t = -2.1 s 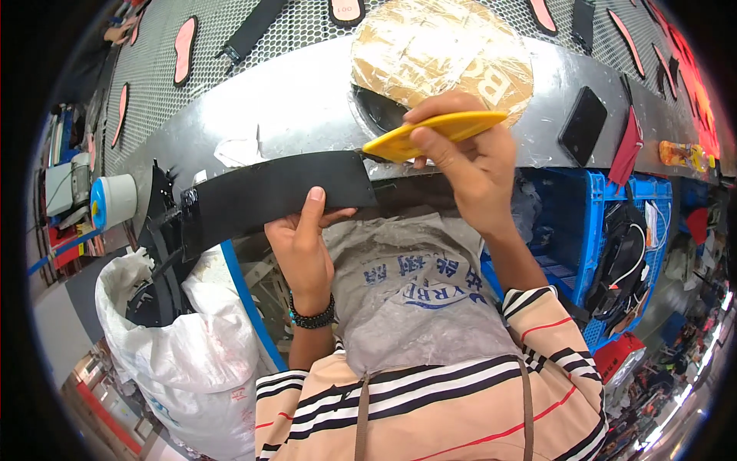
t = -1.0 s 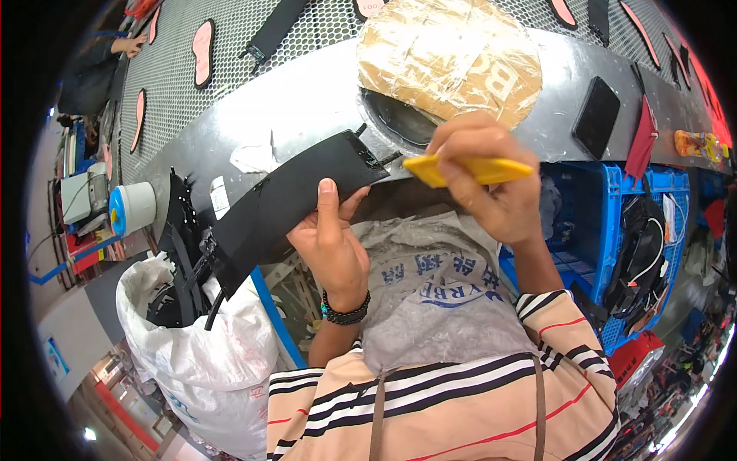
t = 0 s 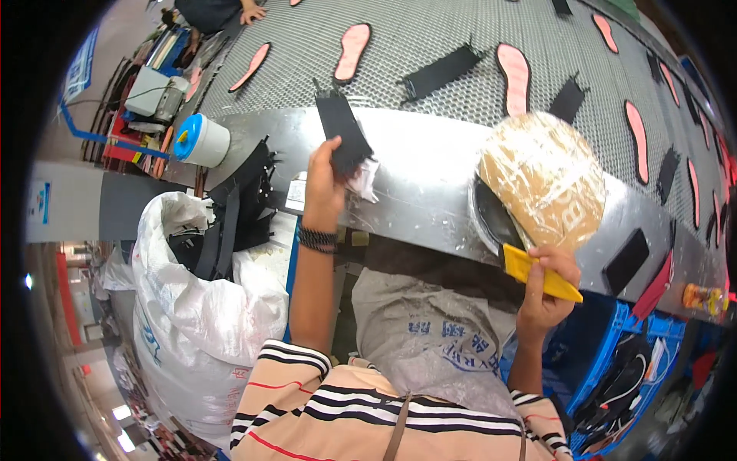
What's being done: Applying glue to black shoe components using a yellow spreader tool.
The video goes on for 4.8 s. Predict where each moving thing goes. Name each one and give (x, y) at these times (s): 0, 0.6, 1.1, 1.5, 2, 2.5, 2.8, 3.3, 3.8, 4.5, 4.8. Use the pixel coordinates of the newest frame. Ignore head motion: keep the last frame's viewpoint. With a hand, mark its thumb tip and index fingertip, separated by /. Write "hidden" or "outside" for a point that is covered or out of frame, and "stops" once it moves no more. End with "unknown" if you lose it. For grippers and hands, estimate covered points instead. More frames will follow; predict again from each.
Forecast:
yellow glue spreader: (541, 274) (557, 271) (558, 290) (540, 298) (520, 291) (545, 277) (544, 275) (514, 251) (521, 234) (497, 278) (486, 288)
black shoe strap: (343, 130) (324, 53) stops
black shoe strap: hidden hidden hidden hidden hidden (233, 227) (204, 217) (394, 272) (339, 253) (365, 251) (367, 244)
crumpled white tissue: (365, 180) (365, 180) (365, 180) (349, 178) (135, 175) (356, 163) stops
left hand: (335, 132)/(345, 135) (341, 213)/(334, 194) (347, 184)/(334, 163) (332, 162)/(325, 162) (123, 216)/(122, 215) (255, 225)/(241, 202) (211, 235)/(200, 224) (407, 312)/(433, 286) (386, 240)/(386, 218) (419, 238)/(416, 216) (421, 229)/(416, 205)
right hand: (533, 262)/(542, 264) (556, 262)/(563, 255) (557, 279)/(567, 273) (532, 285)/(537, 273) (511, 277)/(507, 267) (548, 267)/(551, 246) (541, 266)/(549, 253) (507, 247)/(511, 239) (515, 229)/(517, 222) (485, 280)/(484, 268) (481, 289)/(476, 280)

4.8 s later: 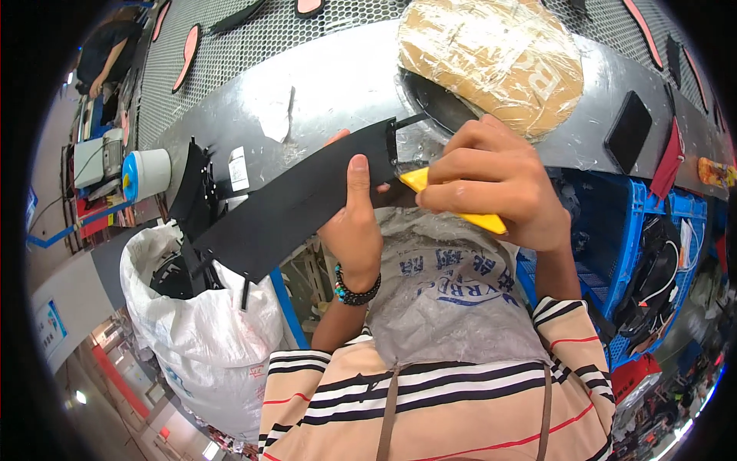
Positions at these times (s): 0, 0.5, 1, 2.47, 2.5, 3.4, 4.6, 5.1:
yellow glue spreader: (453, 201) (475, 167) (508, 154) (471, 210) (468, 208) (487, 122) (472, 181) (509, 138)
black shoe strap: (299, 198) (298, 199) (294, 210) (353, 177) (348, 178) (312, 174) (304, 175) (300, 182)
left hand: (352, 156)/(340, 132) (345, 149)/(328, 128) (343, 158)/(323, 134) (397, 194)/(387, 144) (380, 178)/(390, 125) (350, 164)/(353, 157) (346, 155)/(348, 144) (345, 164)/(346, 149)
right hand: (449, 204)/(433, 194) (441, 175)/(441, 162) (476, 145)/(483, 134) (466, 173)/(454, 167) (451, 181)/(444, 168) (473, 121)/(473, 109) (454, 172)/(462, 164) (471, 131)/(482, 119)

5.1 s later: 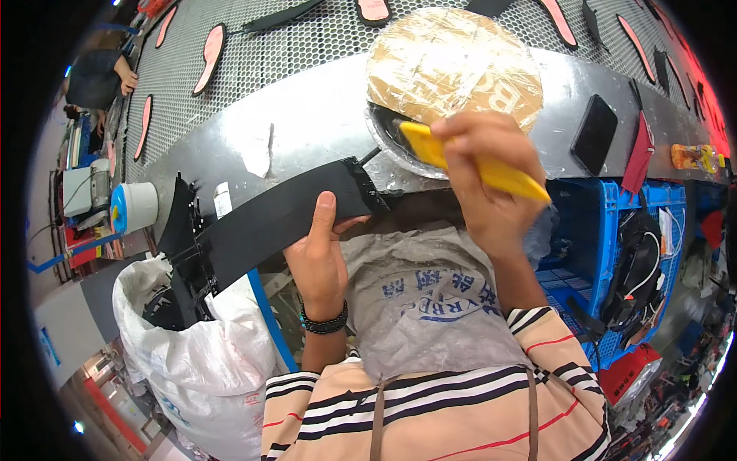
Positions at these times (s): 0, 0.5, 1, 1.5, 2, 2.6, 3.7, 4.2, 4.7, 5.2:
yellow glue spreader: (472, 163) (501, 197) (480, 193) (493, 187) (461, 153) (445, 156) (439, 214) (458, 187) (452, 156) (509, 160)
black shoe strap: (286, 213) (216, 132) (194, 63) stops
black shoe strap: hidden hidden hidden (157, 223) (203, 238) (290, 220) (299, 205) (294, 211) (309, 224) (291, 197)
left hand: (327, 195)/(327, 181) (221, 128)/(228, 129) (137, 155)/(138, 142) (169, 240)/(158, 236) (228, 240)/(221, 193) (312, 200)/(330, 194) (330, 188)/(338, 178) (321, 186)/(332, 172) (337, 196)/(329, 169) (330, 194)/(329, 187)
right hand: (438, 159)/(446, 148) (484, 183)/(493, 182) (464, 188)/(468, 181) (481, 178)/(479, 166) (459, 148)/(455, 134) (438, 157)/(438, 143) (438, 228)/(425, 216) (445, 179)/(449, 170) (436, 151)/(440, 143) (483, 145)/(482, 136)

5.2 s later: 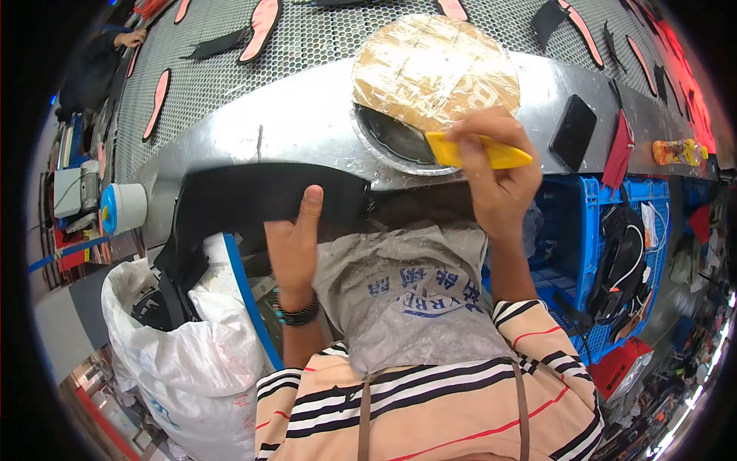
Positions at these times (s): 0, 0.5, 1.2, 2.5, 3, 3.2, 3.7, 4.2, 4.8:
yellow glue spreader: (478, 151) (421, 222) (403, 214) (400, 185) (418, 186) (403, 194) (415, 158) (426, 172) (435, 170)
black shoe strap: (274, 196) (320, 204) (264, 204) (276, 220) (264, 218) (262, 217) (261, 220) (265, 220) (271, 219)
left hand: (311, 193)/(309, 187) (275, 210)/(287, 193) (329, 216)/(342, 187) (320, 182)/(322, 173) (303, 174)/(314, 171) (301, 173)/(310, 167) (306, 182)/(312, 174) (304, 183)/(307, 168) (316, 184)/(314, 167)
right hand: (453, 138)/(451, 129) (380, 236)/(375, 203) (380, 211)/(394, 207) (383, 195)/(386, 172) (404, 202)/(399, 187) (395, 182)/(388, 172) (402, 156)/(396, 144) (413, 152)/(408, 140) (430, 145)/(422, 135)

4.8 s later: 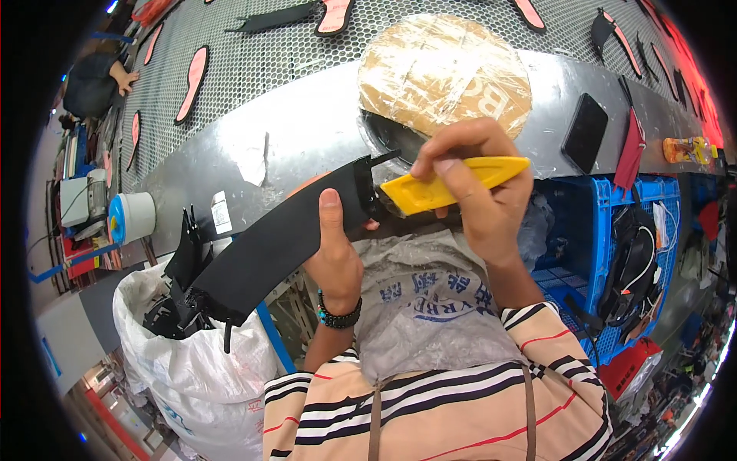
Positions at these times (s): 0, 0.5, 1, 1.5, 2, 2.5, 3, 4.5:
yellow glue spreader: (453, 184) (452, 190) (445, 220) (485, 209) (494, 202) (496, 198) (496, 216) (484, 221)
black shoe strap: (282, 236) (283, 244) (284, 244) (243, 186) (147, 95) (157, 95) stops
left hand: (327, 195)/(324, 176) (326, 194)/(330, 177) (326, 192)/(330, 176) (282, 162)/(283, 156) (148, 101)/(165, 94) (216, 179)/(214, 164) (243, 154)/(241, 135) (237, 181)/(233, 170)
right hand: (446, 157)/(438, 147) (442, 167)/(435, 154) (430, 203)/(417, 195) (486, 184)/(484, 176) (496, 178)/(496, 175) (504, 175)/(503, 166) (504, 193)/(502, 184) (478, 202)/(468, 194)

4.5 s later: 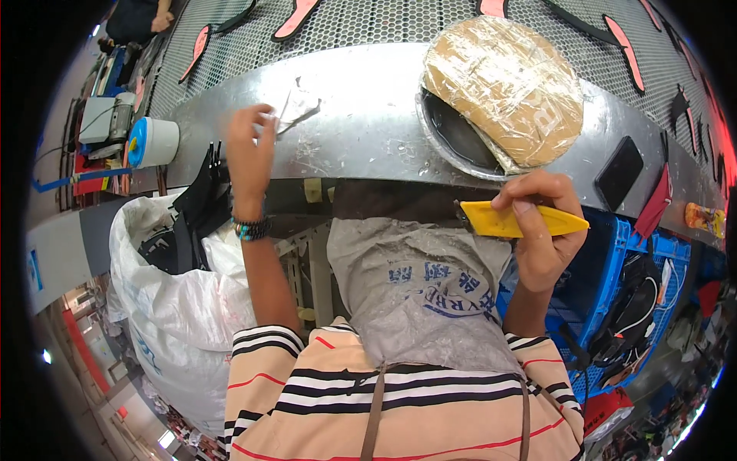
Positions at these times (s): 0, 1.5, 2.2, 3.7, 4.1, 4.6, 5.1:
yellow glue spreader: (522, 220) hidden (526, 212) (516, 211) (518, 210) (501, 216) (402, 202)
small white tissue scrap: hidden (274, 129) hidden (149, 273) (272, 275) (333, 273) (324, 205)
left hand: (275, 127)/(274, 115) (271, 123)/(274, 126) (275, 155)/(267, 144) (145, 285)/(143, 284) (328, 264)/(331, 255) (327, 269)/(329, 262) (284, 215)/(295, 183)

